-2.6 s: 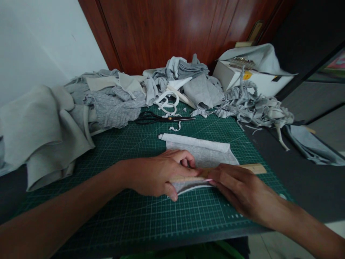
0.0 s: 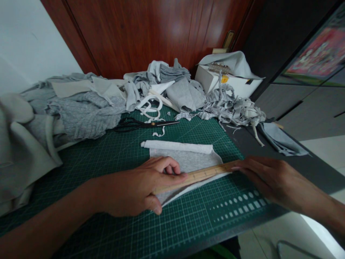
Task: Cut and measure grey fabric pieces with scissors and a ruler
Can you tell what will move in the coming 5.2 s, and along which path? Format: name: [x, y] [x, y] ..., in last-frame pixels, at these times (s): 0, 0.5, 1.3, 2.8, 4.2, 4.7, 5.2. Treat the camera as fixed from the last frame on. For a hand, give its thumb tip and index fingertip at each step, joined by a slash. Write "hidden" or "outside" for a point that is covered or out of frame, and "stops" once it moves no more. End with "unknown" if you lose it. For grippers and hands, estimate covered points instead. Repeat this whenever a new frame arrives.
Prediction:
wooden ruler: [198, 176] [200, 175] [199, 175] [200, 176] [185, 186] stops
black tailor scissors: [150, 124] [150, 124] [150, 124] [150, 124] [129, 112] [89, 105] [153, 102]
light grey fabric piece with curled edges: [185, 162] [185, 162] [184, 161] [184, 161] [176, 162] stops
pink tailor's chalk: [236, 168] [239, 196] [222, 175] [225, 151] hidden [200, 118] [200, 118]
left hand: [172, 217]/[194, 183] [174, 217]/[190, 186] [176, 218]/[190, 186] [166, 214]/[196, 184] [128, 119]/[131, 118] [89, 95]/[95, 104] [167, 97]/[166, 104]
right hand: [243, 171]/[232, 170] [243, 197]/[234, 199] [229, 178]/[219, 178] [227, 153]/[225, 156] [127, 104]/[134, 111] [125, 129]/[119, 111] [176, 147]/[156, 126]

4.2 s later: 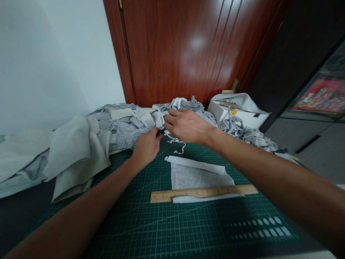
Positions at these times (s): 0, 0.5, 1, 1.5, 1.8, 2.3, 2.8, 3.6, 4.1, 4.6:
wooden ruler: [205, 193] [205, 193] [205, 193] [225, 189] [229, 190] [233, 189] [215, 176] [147, 151] stops
black tailor scissors: [160, 132] [141, 126] [186, 128] [248, 125] [254, 124] [231, 140] [217, 141] [216, 116] [205, 132] [204, 134]
light grey fabric piece with curled edges: [198, 178] [198, 178] [198, 178] [213, 174] [216, 176] [216, 173] [216, 173] [176, 150] [186, 156] [183, 164]
left hand: [161, 137]/[162, 136] [148, 121]/[148, 126] [196, 126]/[193, 129] [207, 187]/[206, 187] [215, 189]/[208, 188] [214, 192]/[211, 189] [196, 174]/[198, 176] [182, 138]/[180, 139] unknown
right hand: [167, 127]/[168, 132] [162, 143]/[160, 131] [201, 154]/[185, 143] [252, 132]/[237, 134] [249, 128]/[240, 135] [222, 155]/[228, 150] [219, 159]/[218, 153] [200, 131]/[207, 126] [193, 145]/[198, 142] [192, 146]/[198, 144]

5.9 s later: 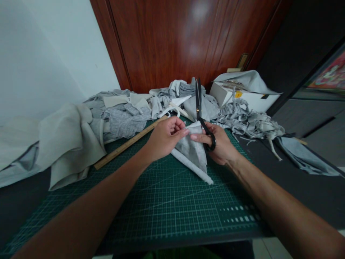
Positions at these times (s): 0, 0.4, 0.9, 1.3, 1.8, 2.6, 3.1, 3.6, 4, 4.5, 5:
black tailor scissors: [199, 115] [201, 110] [201, 107] [210, 104] [217, 111] [197, 132] [194, 137] [197, 132] stops
light grey fabric piece with curled edges: [193, 150] [195, 145] [192, 143] [190, 150] [181, 129] [175, 80] [172, 76] [184, 84] [191, 85] [192, 83] [195, 82]
left hand: [190, 132]/[185, 132] [194, 132]/[186, 128] [184, 121]/[183, 128] [188, 128]/[188, 138] [181, 133]/[180, 117] [175, 97]/[180, 64] [171, 92]/[173, 59] [181, 94]/[183, 59] [182, 93]/[187, 57] [184, 89]/[185, 54] [188, 83]/[186, 49]
right hand: [190, 138]/[194, 128] [193, 134]/[198, 122] [197, 130]/[198, 118] [199, 116]/[208, 111] [203, 128]/[210, 124] [198, 160]/[189, 141] [194, 159]/[189, 143] [191, 151]/[194, 142] stops

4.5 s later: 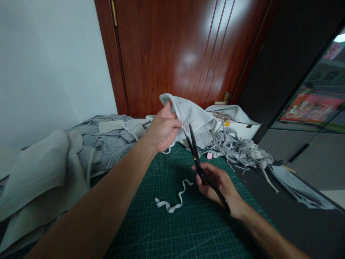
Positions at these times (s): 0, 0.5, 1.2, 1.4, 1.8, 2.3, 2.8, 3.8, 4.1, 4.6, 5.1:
black tailor scissors: [199, 165] [200, 165] [200, 166] [202, 168] [214, 179] [218, 182] [218, 181] [218, 181] [218, 185] [220, 187] [226, 192]
light grey fabric piece with curled edges: [190, 119] [193, 118] [193, 114] [194, 115] [211, 122] [214, 123] [211, 126] [218, 130] [219, 130] [221, 130] [210, 125]
left hand: [185, 127]/[185, 99] [188, 121]/[185, 94] [185, 115]/[182, 87] [187, 116]/[182, 86] [206, 126]/[203, 97] [211, 127]/[200, 91] [213, 137]/[209, 103] [212, 117]/[218, 108] [206, 117]/[216, 106] [213, 129]/[209, 99] [213, 138]/[202, 100]
right hand: [194, 190]/[198, 175] [193, 189]/[195, 175] [195, 188]/[197, 176] [196, 191]/[195, 176] [208, 206]/[208, 193] [208, 215]/[211, 196] [209, 210]/[208, 188] [213, 207]/[209, 189] [214, 212]/[211, 197] [218, 220]/[217, 207] [225, 221]/[220, 201]

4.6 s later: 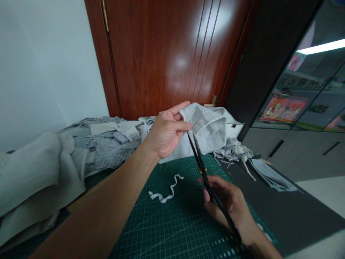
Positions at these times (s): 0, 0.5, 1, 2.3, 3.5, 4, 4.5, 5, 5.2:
black tailor scissors: [205, 176] [209, 180] [214, 185] [211, 188] [206, 175] stops
light grey fabric piece with curled edges: [203, 127] [194, 124] [191, 123] [195, 128] [206, 123] [207, 122] [209, 123] [211, 124] [212, 125]
left hand: [195, 126]/[193, 102] [195, 134]/[188, 103] [196, 135]/[192, 101] [196, 128]/[192, 100] [198, 119]/[205, 102] [201, 119]/[208, 101] [202, 120]/[209, 102] stops
right hand: [203, 203]/[202, 193] [208, 203]/[204, 188] [213, 209]/[207, 189] [207, 211]/[203, 197] [199, 198]/[199, 187] [201, 198]/[201, 185] [201, 198]/[200, 183] [201, 197]/[201, 186] [200, 195]/[200, 186]

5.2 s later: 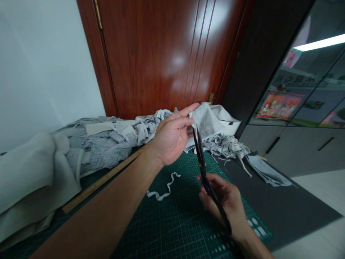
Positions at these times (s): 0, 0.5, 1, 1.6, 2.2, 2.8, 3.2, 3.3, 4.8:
black tailor scissors: [203, 171] [203, 171] [204, 171] [204, 172] [204, 173] [204, 174] [204, 174] [204, 174] [205, 179]
light grey fabric piece with curled edges: [205, 122] [206, 125] [206, 125] [206, 127] [205, 128] [205, 129] [205, 129] [204, 129] [203, 145]
left hand: [197, 120]/[203, 102] [197, 120]/[202, 101] [197, 122]/[201, 102] [198, 127]/[201, 106] [199, 132]/[198, 105] [202, 131]/[199, 108] [201, 133]/[201, 106] [201, 133]/[200, 106] [201, 135]/[201, 117]
right hand: [195, 193]/[196, 184] [196, 195]/[196, 184] [197, 191]/[196, 185] [197, 192]/[196, 186] [197, 194]/[196, 186] [196, 193]/[196, 187] [197, 194]/[196, 188] [196, 195]/[196, 189] [197, 198]/[196, 191]

